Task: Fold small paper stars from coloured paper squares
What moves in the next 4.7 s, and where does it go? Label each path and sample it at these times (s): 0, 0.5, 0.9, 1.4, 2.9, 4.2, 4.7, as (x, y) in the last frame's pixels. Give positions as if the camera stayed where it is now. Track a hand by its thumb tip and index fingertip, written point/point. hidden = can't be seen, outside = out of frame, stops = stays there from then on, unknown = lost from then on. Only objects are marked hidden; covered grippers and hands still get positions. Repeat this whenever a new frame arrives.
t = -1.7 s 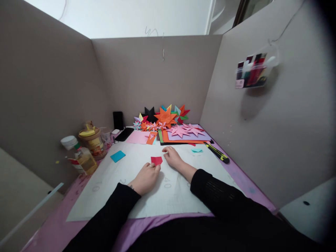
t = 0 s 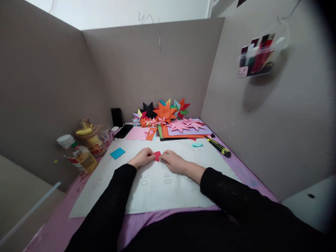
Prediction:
small red paper square: (158, 155) (157, 156) (157, 155) (156, 156) (155, 151) (161, 151) (160, 148)
left hand: (156, 156)/(153, 159) (155, 156)/(154, 158) (154, 157)/(154, 158) (154, 157)/(151, 158) (158, 155)/(154, 146) (159, 153)/(162, 150) (158, 151)/(157, 153)
right hand: (164, 162)/(158, 160) (163, 163)/(157, 164) (164, 161)/(157, 159) (163, 163)/(156, 163) (164, 158)/(161, 154) (165, 152)/(165, 151) (165, 149)/(166, 150)

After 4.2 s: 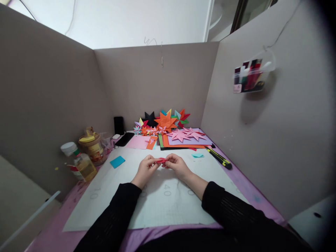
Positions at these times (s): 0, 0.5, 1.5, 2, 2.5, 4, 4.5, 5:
small red paper square: (162, 161) (160, 158) (161, 164) (160, 163) (158, 161) (159, 159) (153, 158) (160, 157)
left hand: (160, 163)/(162, 160) (159, 160)/(157, 163) (159, 161)/(159, 165) (158, 160)/(156, 165) (161, 162)/(161, 164) (159, 161)/(157, 156) (155, 158)/(150, 151) (155, 157)/(152, 151)
right hand: (165, 162)/(166, 161) (166, 159)/(167, 160) (164, 162)/(168, 158) (162, 164)/(164, 159) (163, 162)/(166, 157) (165, 162)/(161, 160) (162, 171)/(155, 163) (166, 163)/(162, 161)

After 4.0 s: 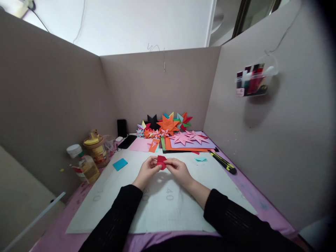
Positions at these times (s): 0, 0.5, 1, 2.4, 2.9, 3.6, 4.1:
left hand: (162, 164)/(160, 159) (157, 161)/(153, 154) (157, 160)/(155, 154) (162, 166)/(163, 164) (164, 166)/(163, 165) stops
right hand: (167, 165)/(164, 163) (164, 174)/(158, 166) (168, 166)/(165, 164) (166, 168)/(164, 164) (167, 167)/(167, 164) (167, 164)/(169, 164) (168, 162)/(172, 164)

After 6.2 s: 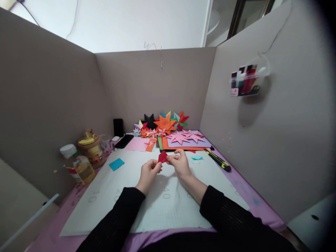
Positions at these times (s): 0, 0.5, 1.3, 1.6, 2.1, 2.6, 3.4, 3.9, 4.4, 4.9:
small red paper square: (163, 157) (163, 156) (165, 156) (159, 155) (163, 155) (161, 161) (158, 169) (161, 171) (156, 166) (162, 160)
left hand: (161, 163)/(161, 167) (161, 162)/(162, 165) (163, 163)/(163, 167) (159, 162)/(159, 166) (162, 164)/(163, 167) (162, 164)/(158, 157) (161, 165)/(158, 161) (161, 166)/(157, 165) (159, 164)/(155, 159) (156, 166)/(158, 159)
right hand: (168, 156)/(175, 154) (163, 159)/(163, 162) (164, 160)/(166, 164) (175, 151)/(177, 156) (166, 158)/(168, 163) (163, 164)/(167, 168) (163, 165)/(165, 163) (164, 164)/(165, 161) (162, 168)/(161, 167) (164, 164)/(164, 163)

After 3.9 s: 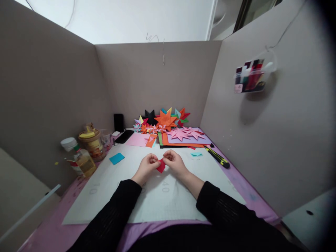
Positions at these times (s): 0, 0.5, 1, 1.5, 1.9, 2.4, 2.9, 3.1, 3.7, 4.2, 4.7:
small red paper square: (161, 166) (155, 161) (161, 156) (159, 158) (159, 157) (157, 156) (157, 157) (156, 156) stops

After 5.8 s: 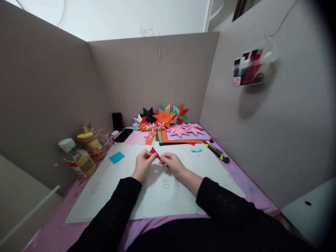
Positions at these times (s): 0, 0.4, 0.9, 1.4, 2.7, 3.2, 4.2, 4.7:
left hand: (156, 154)/(152, 157) (157, 155)/(152, 158) (156, 154)/(153, 157) (155, 153)/(152, 157) (157, 154)/(152, 159) (154, 153)/(147, 154) (154, 153)/(147, 149) (159, 156)/(159, 158)

